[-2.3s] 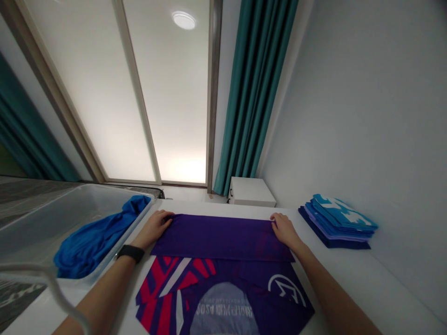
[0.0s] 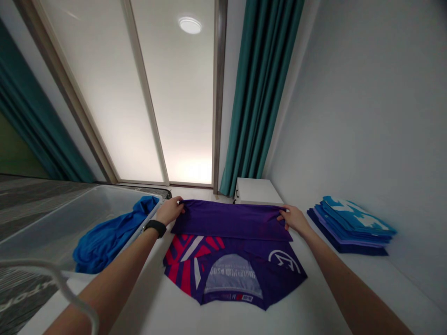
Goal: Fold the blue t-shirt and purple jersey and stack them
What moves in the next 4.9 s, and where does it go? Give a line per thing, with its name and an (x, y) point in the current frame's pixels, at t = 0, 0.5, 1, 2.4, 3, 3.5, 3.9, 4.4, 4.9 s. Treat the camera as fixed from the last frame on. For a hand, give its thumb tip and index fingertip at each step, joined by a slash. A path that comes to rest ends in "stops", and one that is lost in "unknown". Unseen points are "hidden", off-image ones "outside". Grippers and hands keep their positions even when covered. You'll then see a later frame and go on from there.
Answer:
purple jersey: (233, 243) (235, 244) (234, 276) (228, 289) (229, 293) (231, 254) stops
left hand: (183, 205)/(184, 204) (179, 201)/(178, 201) (153, 273)/(155, 271) (150, 272)/(153, 266) (216, 285)/(221, 258) (222, 249)/(224, 231) (217, 250)/(221, 235) (228, 268)/(233, 267) (227, 262)/(226, 266)
right hand: (280, 211)/(278, 210) (293, 213)/(293, 215) (316, 274)/(309, 274) (310, 300)/(301, 287) (241, 286)/(242, 260) (242, 249)/(243, 231) (253, 250)/(249, 235) (266, 267)/(261, 267) (265, 264)/(260, 269)

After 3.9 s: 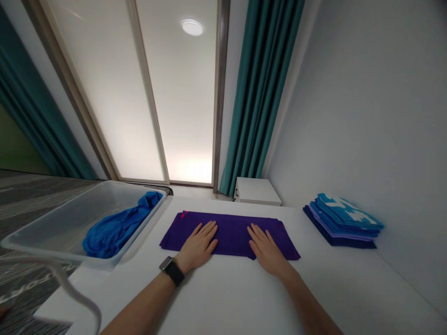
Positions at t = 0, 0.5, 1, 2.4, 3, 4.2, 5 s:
left hand: (217, 241)/(220, 228) (227, 256)/(231, 256) (226, 251)/(225, 255) (194, 229)/(194, 217) (187, 224)/(191, 216) (219, 256)/(220, 254) (219, 257)/(218, 259)
right hand: (250, 241)/(247, 228) (262, 256)/(258, 256) (261, 254)/(256, 258) (240, 252)/(241, 234) (246, 252)/(245, 235) (231, 253)/(230, 257) (247, 247)/(242, 249)

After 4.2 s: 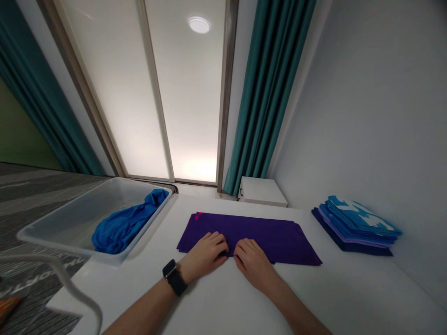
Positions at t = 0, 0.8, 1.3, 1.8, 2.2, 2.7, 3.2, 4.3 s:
left hand: (226, 256)/(226, 255) (225, 257)/(224, 260) (266, 281)/(270, 267) (273, 281)/(276, 268) (273, 280)/(275, 268) (268, 280)/(274, 259) (250, 268)/(257, 248) (205, 216)/(205, 214)
right hand: (238, 254)/(236, 258) (254, 249)/(249, 251) (279, 259)/(274, 259) (280, 258)/(277, 262) (281, 261)/(277, 266) (281, 253)/(273, 243) (277, 255)/(274, 238) (281, 225)/(279, 224)

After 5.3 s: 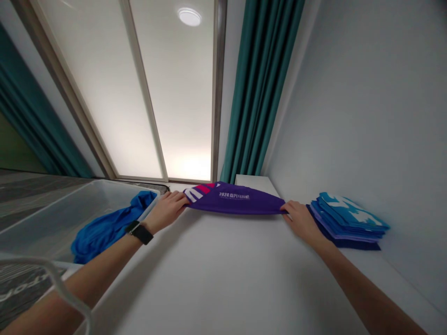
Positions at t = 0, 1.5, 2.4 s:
purple jersey: (234, 199) (230, 226) (231, 252)
left hand: (186, 205)/(190, 204) (223, 219)/(223, 209) (224, 242)/(224, 226)
right hand: (285, 214)/(281, 212) (231, 220)/(233, 209) (233, 244)/(235, 227)

